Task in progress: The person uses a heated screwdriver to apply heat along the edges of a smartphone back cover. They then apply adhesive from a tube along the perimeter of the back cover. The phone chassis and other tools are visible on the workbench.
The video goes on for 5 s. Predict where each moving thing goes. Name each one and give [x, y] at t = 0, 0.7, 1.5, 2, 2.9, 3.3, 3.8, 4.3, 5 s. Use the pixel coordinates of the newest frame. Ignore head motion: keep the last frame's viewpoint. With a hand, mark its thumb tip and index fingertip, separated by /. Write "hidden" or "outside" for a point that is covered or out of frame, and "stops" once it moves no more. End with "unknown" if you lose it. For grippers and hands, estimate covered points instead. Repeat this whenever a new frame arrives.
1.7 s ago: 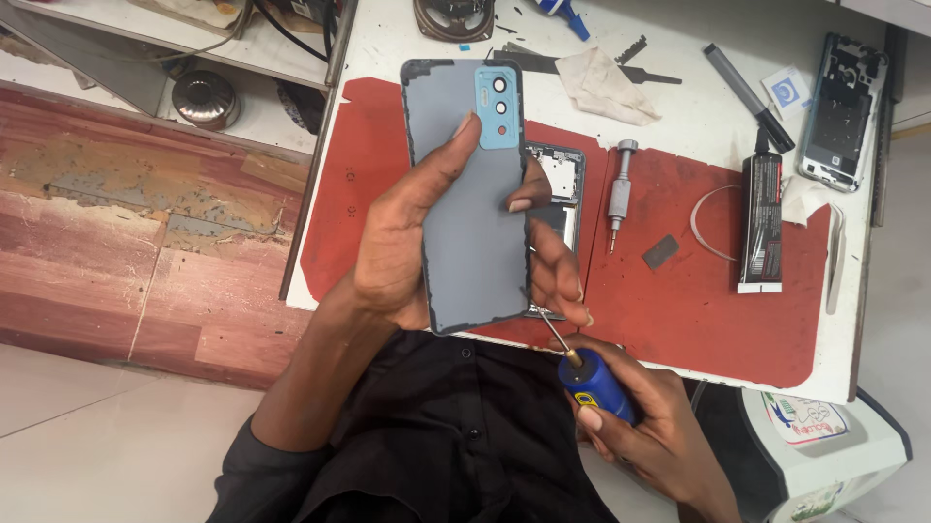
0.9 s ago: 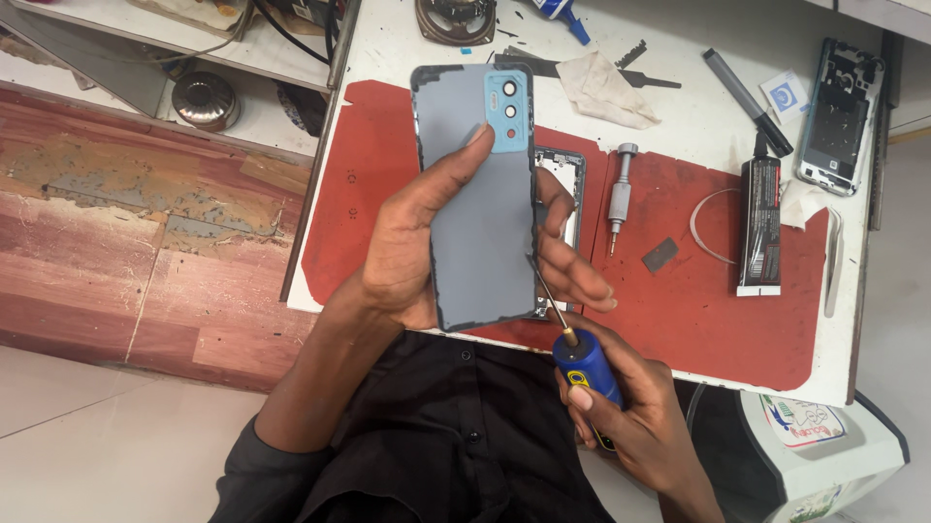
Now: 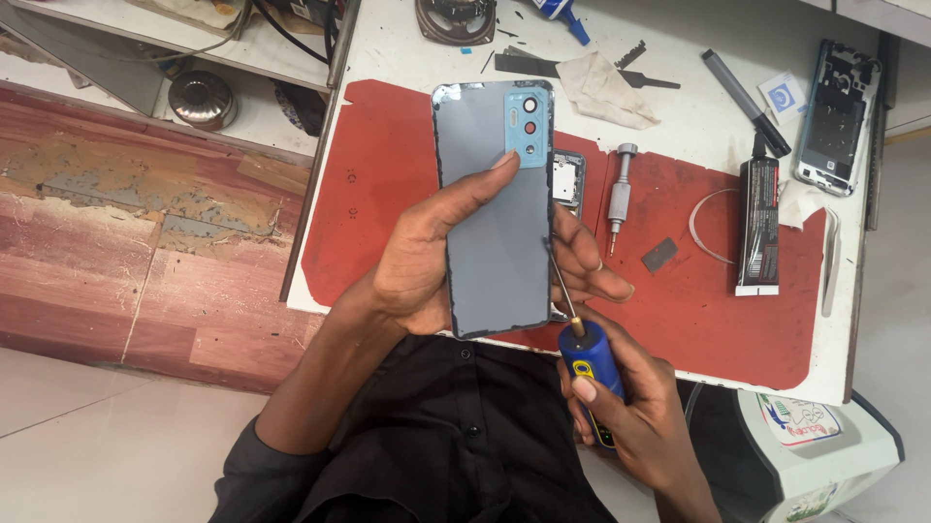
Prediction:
gray and blue phone back cover: [495, 209] [486, 200] [476, 208] [481, 210] [480, 204] [476, 206] [487, 217] [503, 233] [503, 243]
blue electric screwdriver tool: [592, 375] [592, 372] [599, 379] [596, 379] [591, 378] [593, 381] [595, 375] [598, 369] [613, 365]
left hand: [495, 149]/[571, 234] [509, 175]/[570, 228] [494, 230]/[566, 217] [500, 231]/[570, 226] [497, 220]/[559, 216] [491, 223]/[561, 239] [501, 242]/[575, 246] [515, 271]/[593, 260] [531, 208]/[571, 197]
right hand: [574, 379]/[566, 317] [576, 374]/[566, 310] [596, 375]/[564, 316] [580, 382]/[557, 338] [577, 376]/[559, 329] [580, 383]/[558, 328] [585, 378]/[563, 318] [595, 368]/[570, 316] [594, 373]/[587, 309]

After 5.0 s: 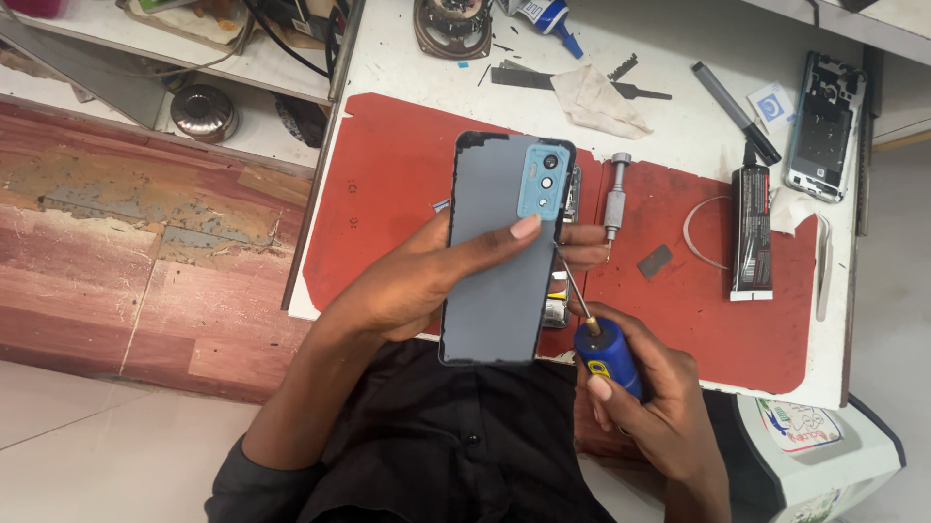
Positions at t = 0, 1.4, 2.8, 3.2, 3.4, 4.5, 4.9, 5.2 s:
gray and blue phone back cover: [502, 250] [506, 259] [531, 255] [528, 259] [526, 265] [509, 278] [516, 285] [513, 275]
blue electric screwdriver tool: [611, 370] [612, 371] [597, 368] [597, 372] [594, 378] stops
left hand: [529, 216]/[568, 206] [519, 195]/[572, 231] [536, 209]/[593, 216] [532, 213]/[585, 214] [546, 219]/[575, 194] [550, 231]/[585, 220] [585, 292]/[583, 258] [569, 261]/[584, 226]
right hand: [592, 378]/[585, 316] [590, 374]/[586, 317] [588, 358]/[580, 299] [587, 367]/[574, 315] [584, 374]/[568, 327] [583, 370]/[559, 325] [584, 372]/[568, 322] [577, 371]/[560, 322]

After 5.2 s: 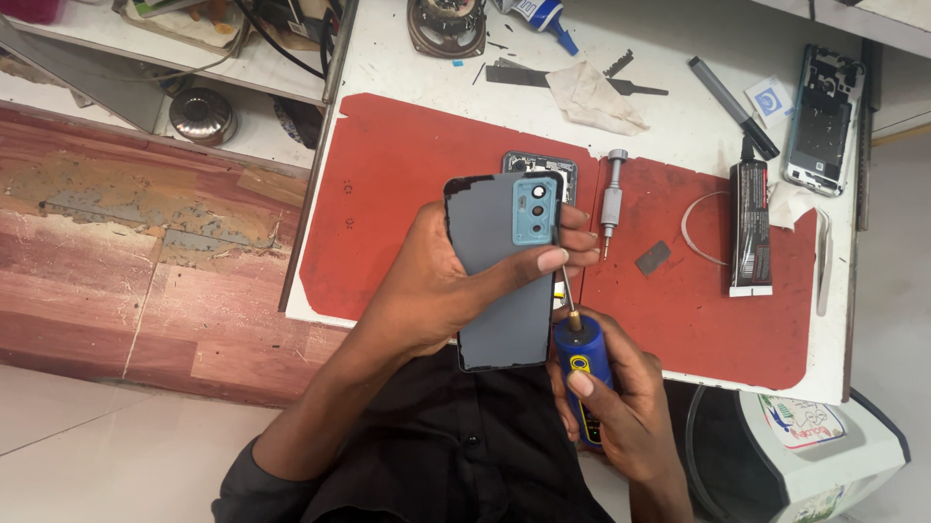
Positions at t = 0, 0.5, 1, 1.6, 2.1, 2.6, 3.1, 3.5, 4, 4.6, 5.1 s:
gray and blue phone back cover: [503, 273] [509, 275] [520, 285] [521, 289] [498, 291] [530, 293] [405, 211] [392, 208] [393, 213] [380, 229] [384, 230]
blue electric screwdriver tool: [585, 370] [584, 361] [590, 353] [591, 354] [636, 347] [658, 301] [581, 352] [541, 387] [554, 384] [546, 391] [538, 396]
left hand: [558, 258]/[573, 223] [564, 257]/[576, 225] [572, 264]/[585, 231] [567, 258]/[585, 235] [535, 247]/[571, 217] [524, 221]/[583, 202] [503, 172]/[545, 116] [521, 177]/[532, 109] [550, 221]/[530, 127] [530, 215]/[557, 162] [533, 199]/[523, 139]
right hand: [572, 368]/[555, 320] [572, 356]/[560, 304] [580, 345]/[570, 290] [582, 346]/[570, 292] [635, 341]/[630, 281] [634, 286]/[641, 240] [588, 339]/[575, 263] [536, 379]/[515, 318] [556, 377]/[525, 315] [541, 384]/[514, 326] [534, 386]/[508, 330]

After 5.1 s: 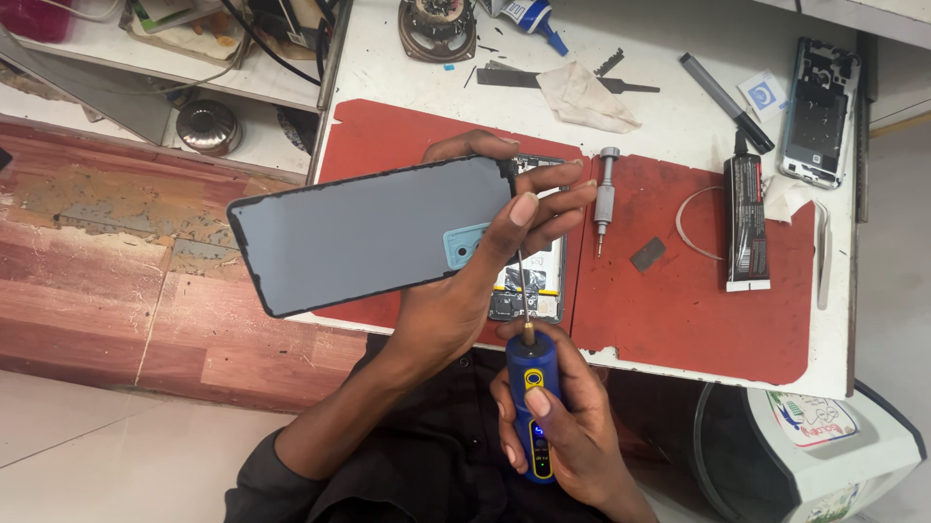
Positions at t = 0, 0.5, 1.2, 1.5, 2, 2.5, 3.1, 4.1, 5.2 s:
gray and blue phone back cover: [375, 235] [375, 232] [375, 223] [388, 200] [377, 224] [386, 247] [366, 226] [385, 215] [441, 362]
blue electric screwdriver tool: [535, 397] [535, 395] [552, 396] [558, 400] [543, 396] [561, 384] [538, 392] [545, 385] [613, 327]
left hand: [519, 201]/[509, 142] [509, 191]/[509, 141] [518, 187]/[521, 140] [511, 194]/[544, 159] [522, 199]/[540, 153] [557, 275]/[536, 183] [497, 207]/[543, 156] [502, 201]/[539, 169] [576, 292]/[566, 243]
right hand: [531, 386]/[506, 331] [534, 388]/[509, 330] [548, 400]/[523, 338] [548, 400]/[523, 336] [541, 389]/[511, 342] [565, 374]/[532, 322] [535, 388]/[505, 337] [540, 378]/[517, 326] [552, 292]/[567, 287]

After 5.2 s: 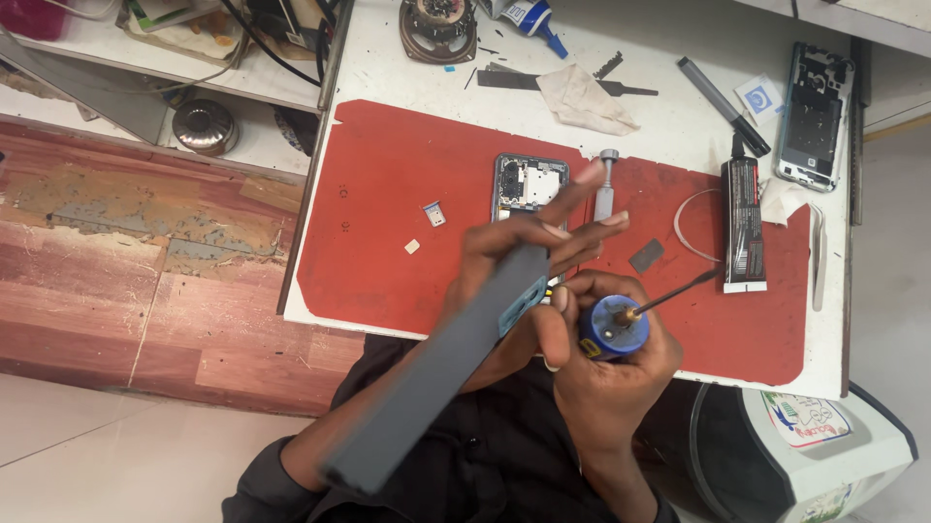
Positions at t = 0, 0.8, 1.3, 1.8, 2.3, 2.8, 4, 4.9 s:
gray and blue phone back cover: [444, 363] [500, 339] [512, 326] [477, 288] [412, 224] [329, 183] [506, 304] [478, 365]
blue electric screwdriver tool: [614, 328] [658, 342] [660, 322] [626, 343] [630, 376] [708, 348] [678, 311] [724, 310]
thin black adhesive strip: hidden hidden hidden [550, 291] [544, 315] [579, 261] hidden [592, 289]
left hand: [579, 294]/[570, 244] [530, 340]/[568, 270] [541, 307]/[534, 213] [507, 210]/[486, 166] [371, 97]/[327, 45] [226, 72]/[176, 58] [381, 397]/[466, 252] [537, 309]/[587, 299]
right hand: [554, 293]/[568, 288] [664, 318]/[639, 307] [613, 291]/[611, 279] [569, 322]/[569, 321] [583, 365]/[583, 363] [683, 309]/[678, 303] [587, 299]/[609, 297] [624, 288]/[653, 285]

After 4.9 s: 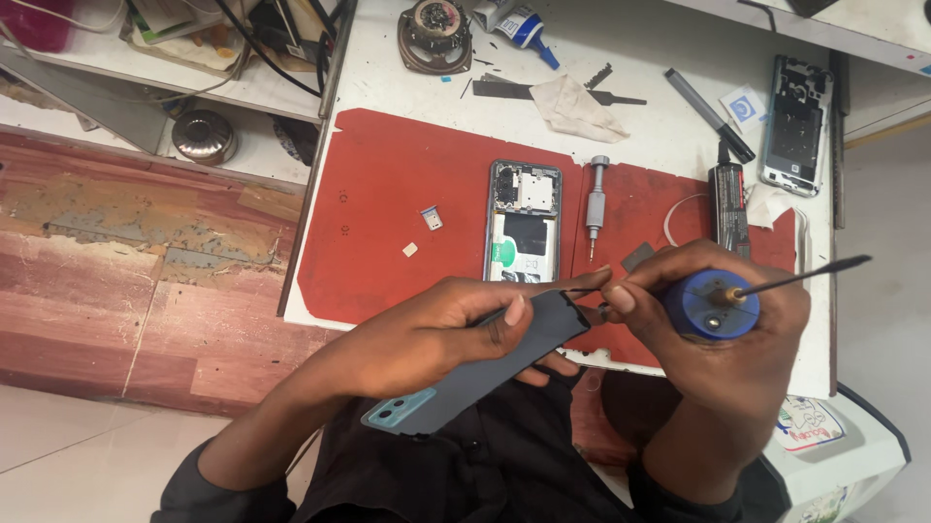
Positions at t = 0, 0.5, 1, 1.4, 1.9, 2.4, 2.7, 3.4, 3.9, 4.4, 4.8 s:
gray and blue phone back cover: [477, 363] [485, 349] [485, 328] [488, 331] [483, 333] [484, 319] [493, 316] [478, 288] [495, 291] [485, 281] [455, 245]
blue electric screwdriver tool: [708, 308] [706, 322] [712, 309] [757, 291] [646, 298] [602, 295] [641, 287] [607, 339] [657, 309] [610, 296] [586, 290]
thin black adhesive strip: [585, 291] [607, 296] [608, 252] [626, 261] [585, 263] [573, 257] [567, 254] [539, 283] [572, 263] [539, 247] [514, 235]
left hand: [533, 306]/[580, 301] [513, 275]/[553, 296] [496, 249]/[555, 246] [521, 276]/[574, 250] [528, 285]/[581, 274] [542, 263]/[552, 240] [538, 245]/[552, 250] [489, 208]/[525, 204] [527, 252]/[555, 221] [528, 253]/[541, 204] [476, 196]/[495, 176]
right hand: [615, 289]/[642, 285] [635, 305]/[651, 308] [661, 275]/[671, 255] [717, 237]/[748, 246] [558, 276]/[590, 242] [546, 260]/[566, 256] [579, 258]/[593, 254] [552, 313]/[554, 310] [586, 270]/[610, 226] [542, 249]/[561, 243] [521, 255]/[538, 253]

